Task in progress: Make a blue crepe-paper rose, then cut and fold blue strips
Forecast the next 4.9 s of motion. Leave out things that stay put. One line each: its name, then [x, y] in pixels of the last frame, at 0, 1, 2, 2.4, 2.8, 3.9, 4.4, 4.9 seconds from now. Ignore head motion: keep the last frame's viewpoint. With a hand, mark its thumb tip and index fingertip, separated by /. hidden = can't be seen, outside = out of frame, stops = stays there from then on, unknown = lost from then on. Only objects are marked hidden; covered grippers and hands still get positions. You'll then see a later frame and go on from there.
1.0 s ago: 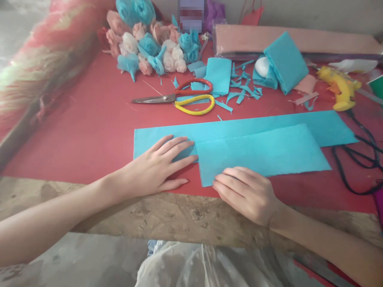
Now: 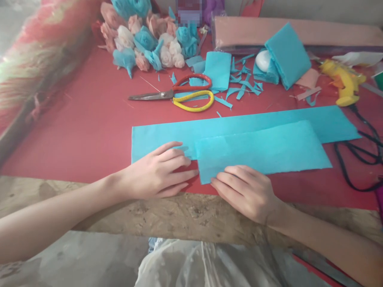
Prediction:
folded blue crepe-paper piece: [262, 151] [261, 152] [264, 151] [267, 151] [257, 157] [236, 165] stops
left hand: [185, 181]/[196, 175] [186, 182]/[196, 175] [189, 184]/[199, 174] [193, 182]/[198, 176] [190, 186]/[191, 185] [257, 171]/[277, 157] [275, 169]/[293, 152] [284, 164]/[294, 143]
right hand: [217, 184]/[212, 183] [219, 185]/[212, 184] [210, 189]/[209, 182] [212, 189]/[205, 175] [206, 201]/[198, 183] [200, 212]/[194, 187] stops

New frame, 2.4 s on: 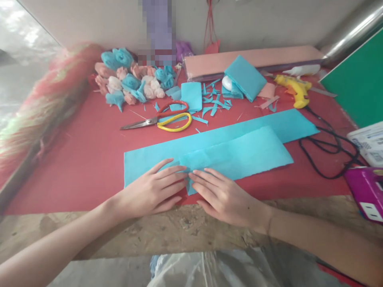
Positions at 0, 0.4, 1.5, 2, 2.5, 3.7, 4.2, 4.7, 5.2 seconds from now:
folded blue crepe-paper piece: [239, 157] [233, 163] [219, 172] [218, 173] [218, 172] [214, 174] [216, 173] [216, 170] [213, 165]
long blue crepe-paper strip: [223, 136] [223, 136] [223, 136] [223, 136] [223, 136] [223, 136] [223, 136] [223, 136] [217, 147]
left hand: [181, 194]/[185, 188] [176, 198]/[179, 198] [238, 176]/[254, 160] [254, 171]/[267, 154] [261, 165]/[267, 145] [264, 174]/[274, 162] [255, 159]/[272, 149] [255, 158]/[272, 130] [251, 144]/[261, 116]
right hand: [198, 198]/[191, 186] [194, 211]/[186, 194] [191, 222]/[184, 200] [191, 224]/[183, 200] [191, 223]/[183, 200] [276, 133]/[273, 138] [276, 144]/[275, 153] [271, 146]/[269, 155] [268, 140]/[266, 146]

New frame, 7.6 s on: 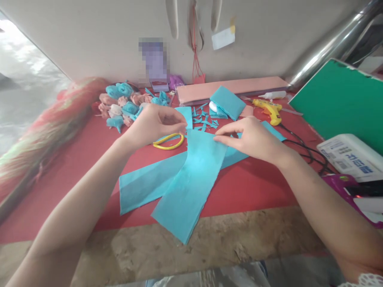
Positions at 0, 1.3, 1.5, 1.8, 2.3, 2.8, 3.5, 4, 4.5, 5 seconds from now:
folded blue crepe-paper piece: [193, 182] [199, 183] [199, 185] [198, 185] [192, 181] [195, 176] [205, 160] [212, 160] [204, 157] [195, 168]
left hand: [190, 128]/[188, 130] [192, 131]/[195, 134] [200, 135]/[203, 134] [208, 142]/[207, 142] [197, 135]/[197, 141] [192, 131]/[195, 135] [208, 146]/[215, 140] [203, 193]/[205, 193] [189, 178]/[194, 175] [191, 178]/[196, 172]
right hand: [213, 139]/[214, 146] [208, 139]/[208, 145] [210, 138]/[207, 144] [210, 137]/[207, 141] [225, 136]/[223, 143] [224, 134]/[233, 143] [228, 115]/[227, 119] [231, 111]/[233, 115] [225, 119]/[228, 121] [198, 179]/[187, 179]

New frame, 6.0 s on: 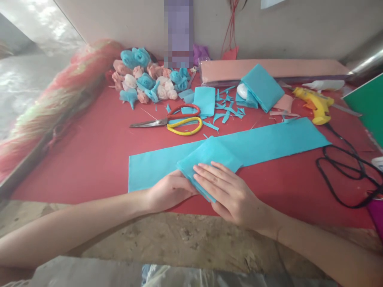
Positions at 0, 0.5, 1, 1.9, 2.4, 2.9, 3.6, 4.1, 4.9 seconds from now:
folded blue crepe-paper piece: [209, 163] [209, 164] [209, 164] [207, 194] [203, 204] [204, 208] [201, 229] stops
left hand: [200, 192]/[210, 179] [199, 191]/[208, 178] [198, 191]/[204, 178] [198, 174]/[212, 147] [204, 179]/[221, 175] [202, 178]/[217, 184] [201, 188]/[224, 207] [204, 194]/[222, 206] [208, 196]/[214, 208]
right hand: [212, 196]/[194, 178] [208, 201]/[193, 180] [212, 196]/[193, 179] [235, 174]/[204, 157] [226, 187]/[199, 181] [223, 185]/[199, 179] [206, 205]/[186, 209] [200, 206]/[215, 229] [202, 213]/[216, 228]

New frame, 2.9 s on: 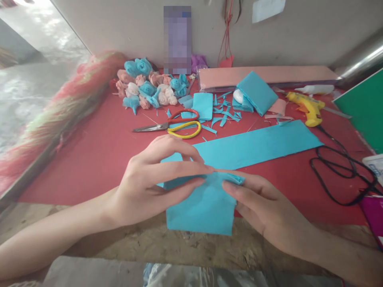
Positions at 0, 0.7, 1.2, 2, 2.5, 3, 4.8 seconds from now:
folded blue crepe-paper piece: [202, 203] [200, 222] [201, 226] [201, 225] [202, 220] [218, 183] [214, 190]
left hand: [201, 176]/[214, 180] [200, 186]/[221, 202] [203, 192]/[219, 202] [207, 194]/[212, 204] [209, 197]/[216, 189] [200, 169]/[199, 171] [196, 166]/[193, 171]
right hand: [219, 183]/[198, 178] [205, 201]/[186, 206] [200, 203]/[213, 224] [202, 209]/[215, 224] [204, 199]/[202, 218] [234, 164]/[228, 170] [243, 149]/[219, 162]

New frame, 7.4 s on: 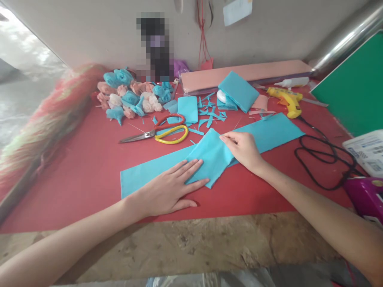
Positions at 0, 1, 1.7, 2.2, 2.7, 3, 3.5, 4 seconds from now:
folded blue crepe-paper piece: [209, 157] [209, 159] [205, 165] [210, 168] [213, 185] [216, 188] [208, 171] [206, 168]
long blue crepe-paper strip: [215, 151] [215, 151] [215, 151] [215, 151] [215, 151] [215, 151] [202, 157] [202, 157]
left hand: [197, 208]/[208, 179] [199, 222]/[214, 186] [185, 217]/[201, 191] [186, 180]/[207, 163] [195, 211]/[210, 204] [197, 212]/[208, 189] [194, 213]/[210, 196] [200, 217]/[213, 199]
right hand: [217, 135]/[219, 145] [220, 138]/[218, 144] [218, 142]/[218, 152] [216, 139]/[213, 149] [206, 156]/[208, 163] [203, 159]/[204, 165] [197, 145]/[196, 148] [227, 202]/[220, 200]

